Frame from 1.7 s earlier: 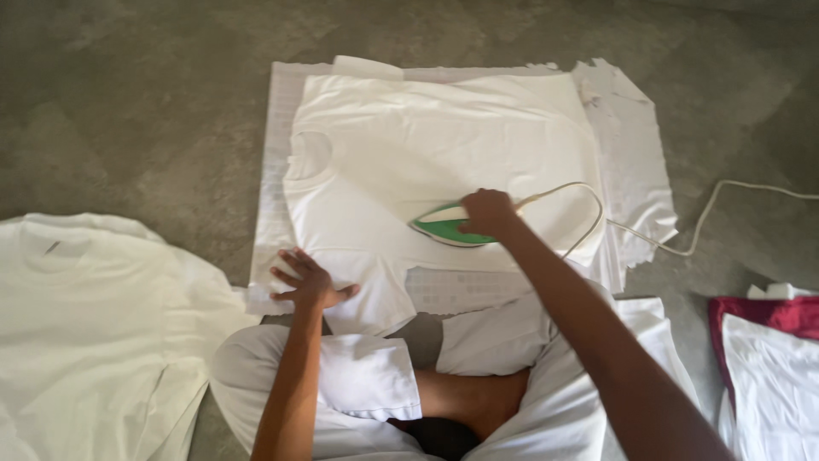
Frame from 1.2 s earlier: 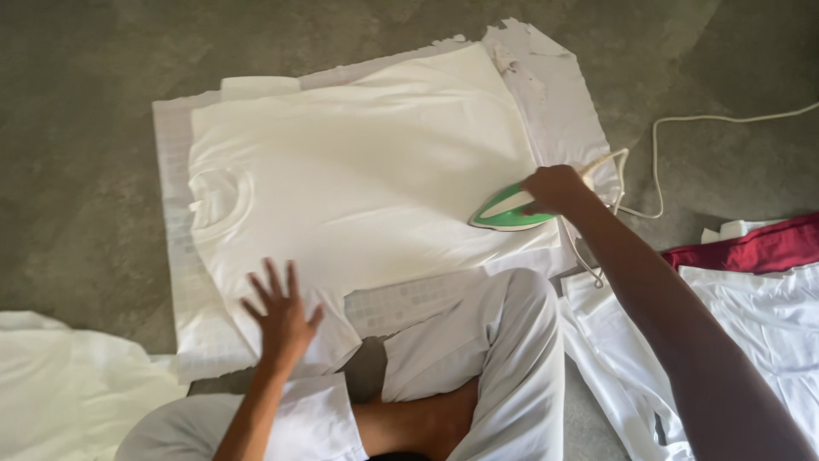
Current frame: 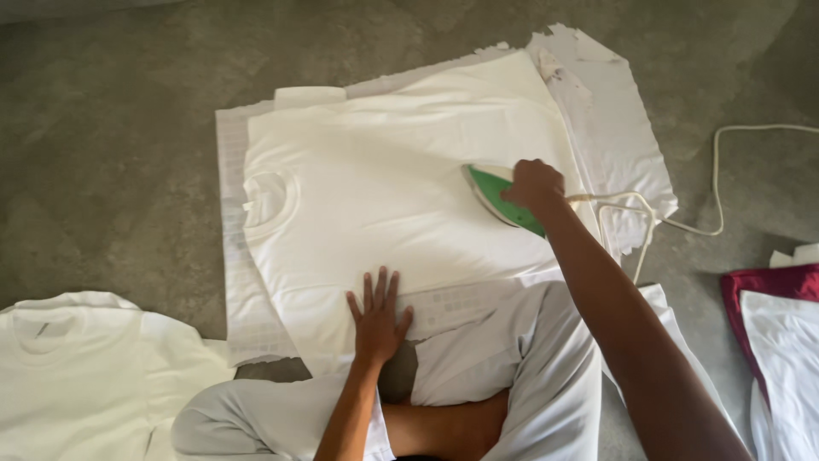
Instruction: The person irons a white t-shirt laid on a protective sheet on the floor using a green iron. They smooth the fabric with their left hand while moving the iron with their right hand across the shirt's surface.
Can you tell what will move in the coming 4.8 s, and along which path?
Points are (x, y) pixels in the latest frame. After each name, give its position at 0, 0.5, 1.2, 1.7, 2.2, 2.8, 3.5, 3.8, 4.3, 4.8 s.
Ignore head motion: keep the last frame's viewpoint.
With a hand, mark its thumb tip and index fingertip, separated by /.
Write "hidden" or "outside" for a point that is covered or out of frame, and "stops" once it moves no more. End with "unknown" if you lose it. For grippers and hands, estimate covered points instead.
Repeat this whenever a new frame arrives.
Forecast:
green and white iron: (508, 197) (439, 238) (523, 174) (545, 214) (661, 215) outside (793, 217) (793, 217) hidden hidden
white t-shirt: (403, 192) (403, 192) (403, 192) (403, 192) (403, 192) (403, 192) (403, 192) (416, 194) (416, 201) (416, 209)
left hand: (410, 310)/(397, 274) (409, 309)/(394, 280) (409, 317)/(393, 284) (412, 315)/(397, 281) (414, 308)/(401, 276) (418, 300)/(407, 273) (376, 345)/(373, 304) (347, 338)/(348, 326) (333, 341)/(339, 350) (256, 261)/(257, 273)
right hand: (502, 196)/(521, 185) (438, 248)/(444, 230) (510, 166)/(548, 143) (535, 212)/(558, 192) (667, 213)/(696, 210) (816, 224)/outside (782, 258)/outside (608, 265)/(617, 260) (354, 299)/(356, 305) (327, 348)/(326, 354)

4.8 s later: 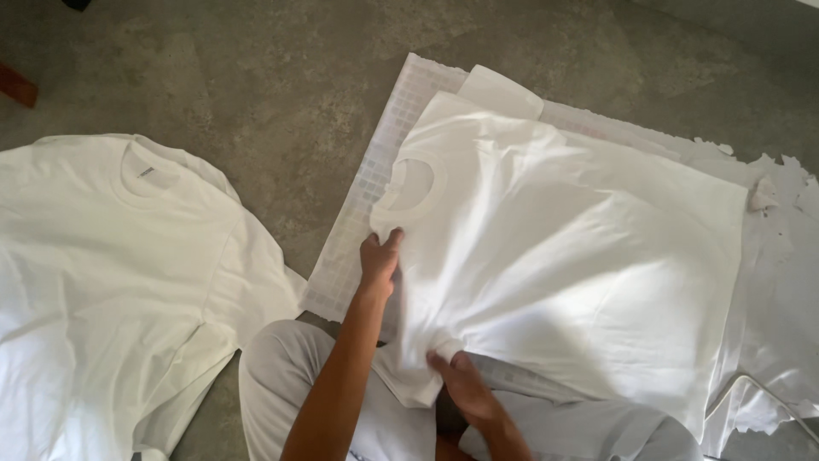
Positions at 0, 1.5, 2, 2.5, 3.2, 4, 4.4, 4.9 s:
white t-shirt: (557, 256) (247, 446) outside (5, 416) (128, 316) (138, 331) (151, 319) (147, 300)
left hand: (399, 228)/(382, 234) outside unknown
right hand: (426, 351)/(417, 354) (169, 414)/(206, 397) outside (6, 407)/(72, 408) (212, 341)/(247, 323) (231, 316)/(234, 305) (265, 303)/(272, 300) (271, 293)/(279, 285)

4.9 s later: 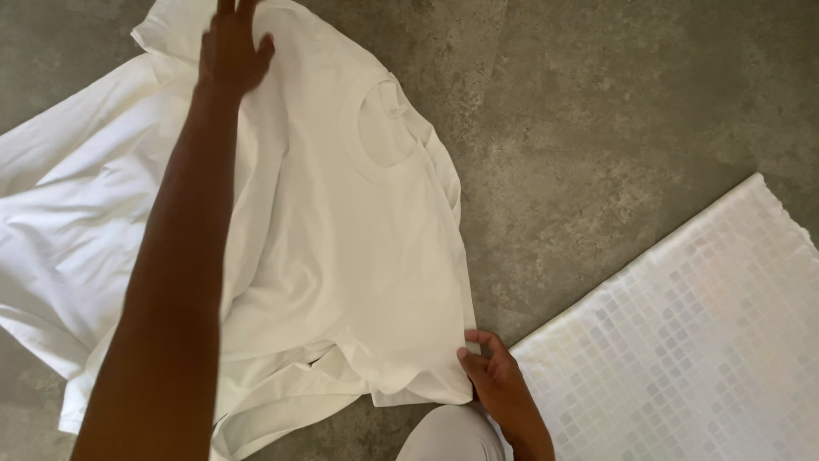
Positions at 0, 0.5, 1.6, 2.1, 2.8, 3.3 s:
white t-shirt: (282, 224) (253, 241) (228, 261) (212, 251) (214, 273) (239, 254)
left hand: (267, 34)/outside (207, 271)/(171, 225) (46, 316)/outside outside outside (116, 161)/(97, 142)
right hand: (460, 357)/(460, 341) (389, 392)/(404, 360) (184, 410)/(242, 365) (180, 453)/(197, 460) outside outside

